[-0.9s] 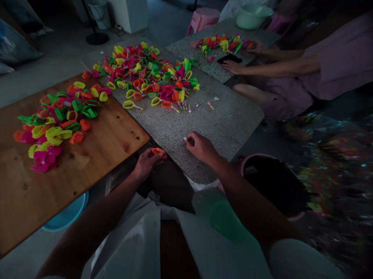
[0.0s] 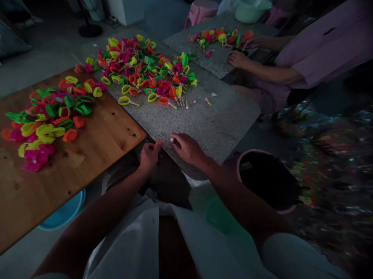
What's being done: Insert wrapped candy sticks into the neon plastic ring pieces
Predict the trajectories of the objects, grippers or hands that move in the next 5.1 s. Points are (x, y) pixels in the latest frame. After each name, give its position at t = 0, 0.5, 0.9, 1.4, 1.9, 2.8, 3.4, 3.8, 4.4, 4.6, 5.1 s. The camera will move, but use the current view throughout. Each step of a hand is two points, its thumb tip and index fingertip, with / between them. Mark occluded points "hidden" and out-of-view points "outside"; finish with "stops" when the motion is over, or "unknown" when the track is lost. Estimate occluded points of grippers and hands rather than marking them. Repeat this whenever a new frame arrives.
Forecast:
orange plastic ring: (158, 145) (159, 147) (159, 147) (159, 147) (157, 136) (169, 95) stops
wrapped candy stick: (174, 141) (167, 143) (166, 144) (164, 145) (169, 128) (175, 103) stops
orange plastic ring: (79, 122) (79, 122) (79, 122) (79, 122) (79, 122) (81, 126) (153, 153) (161, 152) (162, 149) (162, 150) (155, 144)
wrapped candy stick: (186, 105) (186, 105) (186, 105) (186, 105) (186, 105) (189, 112) (185, 135) (173, 144) (169, 147) (165, 146) (163, 144)
left hand: (161, 141)/(157, 147) (161, 145)/(156, 151) (160, 146)/(156, 151) (160, 146)/(157, 151) (155, 142)/(150, 143) (84, 128)/(85, 125) (153, 152)/(157, 153) (162, 151)/(164, 151) (160, 149)/(160, 146) (163, 153)/(163, 149) (151, 140)/(154, 145)
right hand: (174, 144)/(168, 138) (169, 145)/(165, 145) (168, 145)/(165, 146) (166, 147)/(163, 148) (167, 134)/(166, 136) (188, 114)/(187, 115) (184, 135)/(182, 134) (172, 146)/(170, 142) (169, 149)/(167, 147) (165, 148)/(163, 147) (161, 146)/(162, 145)

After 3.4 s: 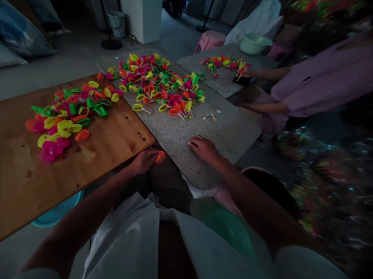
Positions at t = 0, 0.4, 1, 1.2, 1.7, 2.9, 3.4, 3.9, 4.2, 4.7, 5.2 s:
orange plastic ring: (160, 157) (168, 157) (170, 155) (169, 155) (164, 149) (164, 150) (166, 152) (166, 151) (180, 119) (179, 107) (179, 107)
wrapped candy stick: (191, 144) (180, 150) (177, 153) (173, 151) (173, 149) (174, 149) (173, 150) (182, 131) (186, 122) hidden hidden
orange plastic ring: (82, 136) (82, 136) (82, 136) (82, 136) (82, 136) (82, 136) (82, 136) (82, 136) (82, 136) (84, 137) (117, 138)
wrapped candy stick: (205, 118) (205, 118) (205, 118) (205, 118) (205, 118) (205, 118) (205, 118) (205, 118) (202, 123) (198, 128) (196, 132)
left hand: (161, 156)/(163, 158) (169, 157)/(170, 156) (168, 154)/(166, 152) (170, 158)/(169, 155) (161, 144)/(162, 150) (165, 150)/(161, 158) (166, 151)/(161, 157) (168, 151)/(164, 155) (132, 138)/(130, 134) (83, 138)/(81, 140) (116, 141)/(115, 142)
right hand: (190, 144)/(187, 143) (179, 153)/(176, 149) (175, 155)/(173, 153) (171, 154)/(169, 153) (169, 152)/(169, 151) (174, 151)/(170, 150) (172, 152)/(169, 153) (172, 152)/(172, 155) (186, 125)/(186, 126) unknown

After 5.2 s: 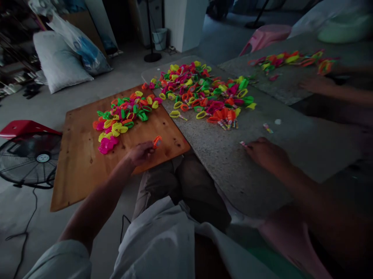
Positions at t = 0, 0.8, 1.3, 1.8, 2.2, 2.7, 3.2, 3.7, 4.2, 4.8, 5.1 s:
orange plastic ring: (157, 141) (194, 155) (201, 166) (200, 159) (201, 159) (202, 160) (201, 159) (234, 121) stops
wrapped candy stick: (244, 145) (232, 154) (215, 161) (213, 160) (210, 159) (221, 148) (230, 139) (238, 131) stops
yellow plastic ring: hidden hidden hidden hidden hidden hidden hidden (122, 129) (134, 128) (178, 154) (190, 155)
wrapped candy stick: (268, 129) (268, 129) (268, 129) (268, 129) (268, 129) (268, 129) (268, 129) (268, 129) (269, 129) (265, 128) (262, 140)
left hand: (155, 144)/(154, 144) (191, 156)/(191, 155) (202, 169)/(203, 165) (204, 165)/(202, 164) (203, 165)/(201, 165) (200, 165)/(200, 166) (204, 166)/(204, 164) (124, 130)/(124, 124) (133, 128)/(131, 129) (179, 155)/(178, 154) (190, 157)/(189, 156)
right hand: (245, 150)/(247, 153) (230, 155)/(230, 157) (214, 163)/(212, 162) (212, 163)/(209, 162) (210, 162)/(207, 161) (210, 163)/(209, 166) (207, 163)/(208, 165) (239, 126)/(237, 131) (276, 131)/(277, 131) (266, 131)/(268, 131) (262, 142)/(260, 143)

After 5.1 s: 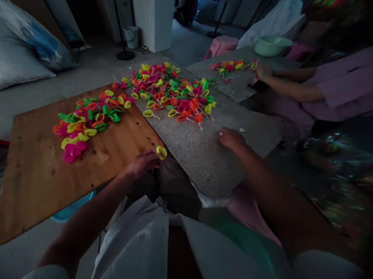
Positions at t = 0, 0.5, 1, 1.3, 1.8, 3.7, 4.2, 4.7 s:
yellow plastic ring: (161, 153) (175, 157) (178, 156) (178, 157) (175, 158) (208, 109) (205, 109) (202, 110)
wrapped candy stick: (221, 133) (201, 153) (188, 158) (185, 157) (182, 157) hidden hidden hidden
left hand: (160, 154)/(161, 153) (177, 156)/(175, 158) (179, 156)/(172, 159) (178, 156)/(172, 161) (172, 160)/(169, 167) unknown
right hand: (221, 135)/(220, 136) (201, 155)/(197, 151) (187, 160)/(184, 159) (185, 159)/(182, 159) (183, 159)/(179, 159) (207, 114)/(205, 118) (201, 116)/(202, 118) unknown

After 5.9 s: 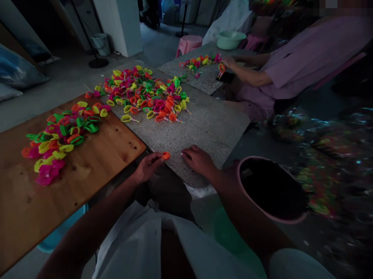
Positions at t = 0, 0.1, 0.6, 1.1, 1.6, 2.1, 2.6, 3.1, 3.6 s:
orange plastic ring: (166, 156) (162, 157) (154, 157) (156, 154) (156, 154) (157, 153) (161, 136) (175, 124) (182, 129)
wrapped candy stick: (184, 154) (182, 153) (166, 156) (162, 152) (160, 153) (164, 144) (168, 135) hidden hidden
left hand: (164, 158)/(165, 159) (160, 159)/(162, 160) (155, 160)/(156, 158) (157, 159)/(158, 156) (157, 158)/(158, 157) (156, 158)/(159, 157) (148, 162)/(149, 151) (103, 172)/(107, 164) (142, 126)/(129, 112)
right hand: (184, 154)/(182, 154) (182, 154)/(181, 155) (167, 157)/(165, 157) (162, 153)/(161, 155) (161, 154)/(161, 156) (162, 155)/(163, 157) (167, 136)/(168, 139) (162, 105)/(162, 107) (180, 133)/(189, 123)

